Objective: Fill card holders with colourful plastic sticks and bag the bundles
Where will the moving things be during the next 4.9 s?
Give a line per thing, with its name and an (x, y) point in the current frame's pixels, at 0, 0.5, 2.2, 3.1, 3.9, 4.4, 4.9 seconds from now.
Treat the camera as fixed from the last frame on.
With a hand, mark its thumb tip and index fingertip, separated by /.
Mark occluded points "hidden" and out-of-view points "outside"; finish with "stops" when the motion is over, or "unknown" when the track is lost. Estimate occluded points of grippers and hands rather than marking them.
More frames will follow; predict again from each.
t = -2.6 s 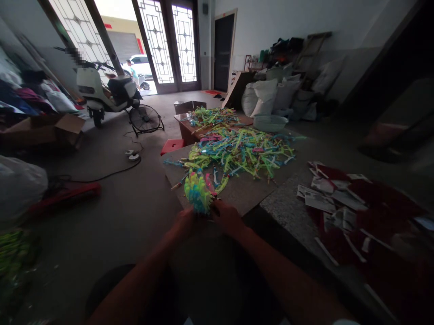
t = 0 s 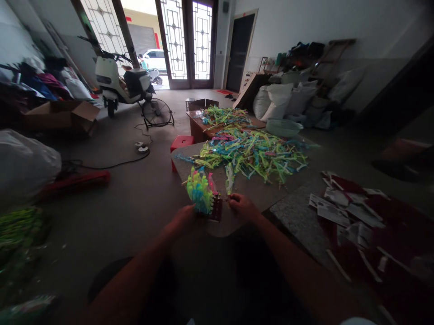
yellow-green plastic stick: (230, 180) (228, 183) (231, 183) (212, 190) hidden hidden hidden
blue plastic stick: (228, 176) (228, 176) (228, 176) (228, 176) (228, 174) (237, 186) (240, 201)
right hand: (229, 201)/(227, 203) (223, 202)/(223, 204) (224, 198)/(223, 201) (219, 199)/(219, 200) (230, 183)/(232, 184) (245, 195)/(247, 195) (243, 191)/(234, 185)

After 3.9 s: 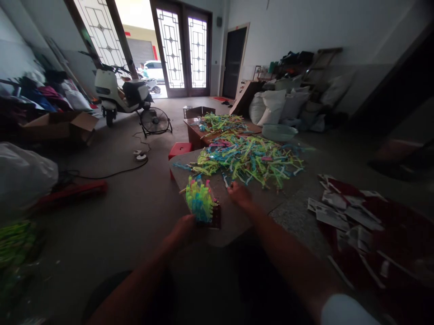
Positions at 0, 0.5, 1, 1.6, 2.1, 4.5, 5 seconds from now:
blue plastic stick: (226, 181) (235, 193) (239, 209) (235, 192) (230, 191) hidden hidden
yellow-green plastic stick: hidden hidden hidden hidden hidden outside (218, 93)
right hand: (228, 190)/(230, 191) (243, 202)/(246, 202) (241, 198)/(232, 192) (228, 203)/(227, 206) (218, 209)/(220, 214) (205, 90)/(208, 102) (221, 148)/(220, 152)

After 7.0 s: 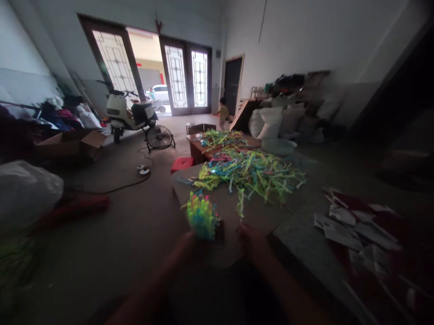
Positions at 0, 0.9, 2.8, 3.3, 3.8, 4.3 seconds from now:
yellow-green plastic stick: (241, 205) (225, 213) hidden hidden hidden hidden
blue plastic stick: hidden hidden (239, 191) (231, 210) (235, 198) (232, 218)
right hand: (238, 224)/(238, 226) (219, 233)/(221, 234) (244, 203)/(245, 200) (243, 202)/(239, 198) (243, 215)/(243, 213) (220, 234)/(222, 237)

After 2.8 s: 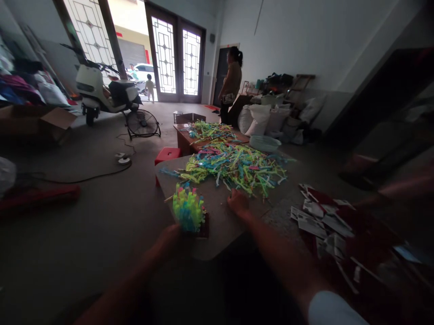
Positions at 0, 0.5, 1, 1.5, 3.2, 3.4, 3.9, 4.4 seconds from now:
blue plastic stick: (226, 185) (217, 203) (221, 192) (218, 211) hidden hidden hidden hidden
yellow-green plastic stick: hidden hidden hidden hidden (220, 212) (219, 215) (225, 203) (218, 223)
right hand: (230, 197)/(231, 193) (229, 195)/(225, 191) (229, 208)/(228, 206) (206, 227)/(207, 230) (227, 211)/(227, 214) (226, 202)/(221, 197) (229, 211)/(226, 208) (208, 234)/(208, 236)

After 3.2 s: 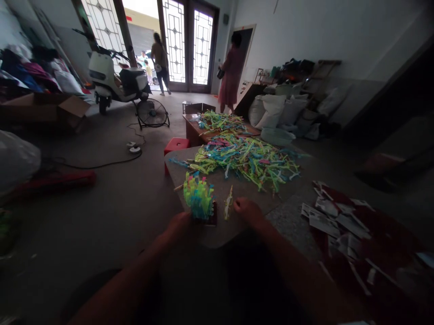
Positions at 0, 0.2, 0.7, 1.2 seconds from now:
yellow-green plastic stick: (229, 203) (227, 206) (233, 195) (226, 214)
right hand: (235, 203)/(235, 206) (234, 194)/(229, 189) (238, 203)/(235, 200) (216, 224)/(216, 226)

